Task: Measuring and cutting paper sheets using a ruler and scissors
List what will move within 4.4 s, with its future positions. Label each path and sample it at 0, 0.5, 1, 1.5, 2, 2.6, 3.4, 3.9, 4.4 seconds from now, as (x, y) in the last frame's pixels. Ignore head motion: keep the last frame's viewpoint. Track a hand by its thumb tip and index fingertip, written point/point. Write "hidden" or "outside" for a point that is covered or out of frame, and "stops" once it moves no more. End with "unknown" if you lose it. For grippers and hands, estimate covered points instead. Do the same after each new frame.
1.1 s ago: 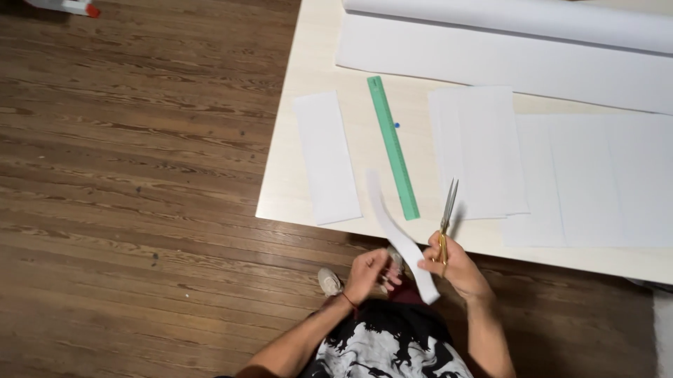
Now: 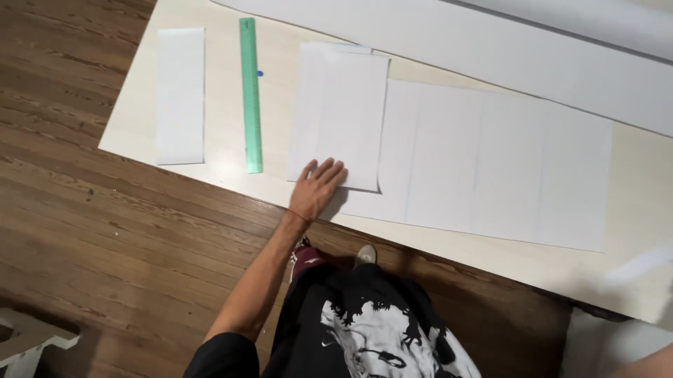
gold-handled scissors: hidden hidden (624, 268) (450, 206) (404, 202) (466, 202) (518, 210) (550, 223) (551, 221)
stack of wide white paper sheets: (341, 118) (357, 137) (351, 142) (351, 153) (348, 152) (353, 143) (326, 137) (326, 138) (336, 140)
left hand: (340, 187)/(347, 172) (339, 196)/(350, 187) (332, 206)/(339, 196) (329, 219)/(331, 207) (325, 211)/(317, 201) (334, 193)/(306, 170) (285, 170)/(275, 168) (292, 171)/(286, 169) (313, 177)/(295, 171)

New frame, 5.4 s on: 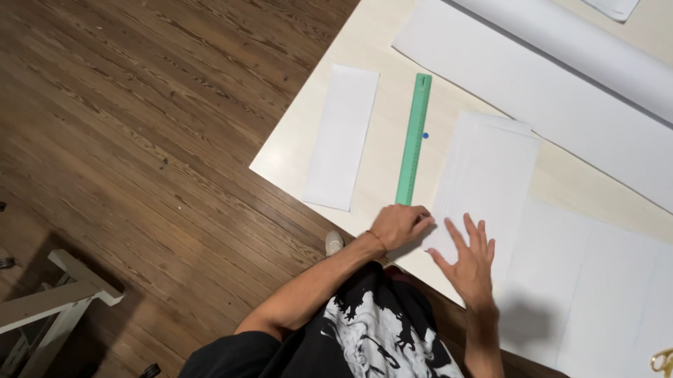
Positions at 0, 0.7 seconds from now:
left hand: (431, 218)/(426, 217) (334, 196)/(315, 162)

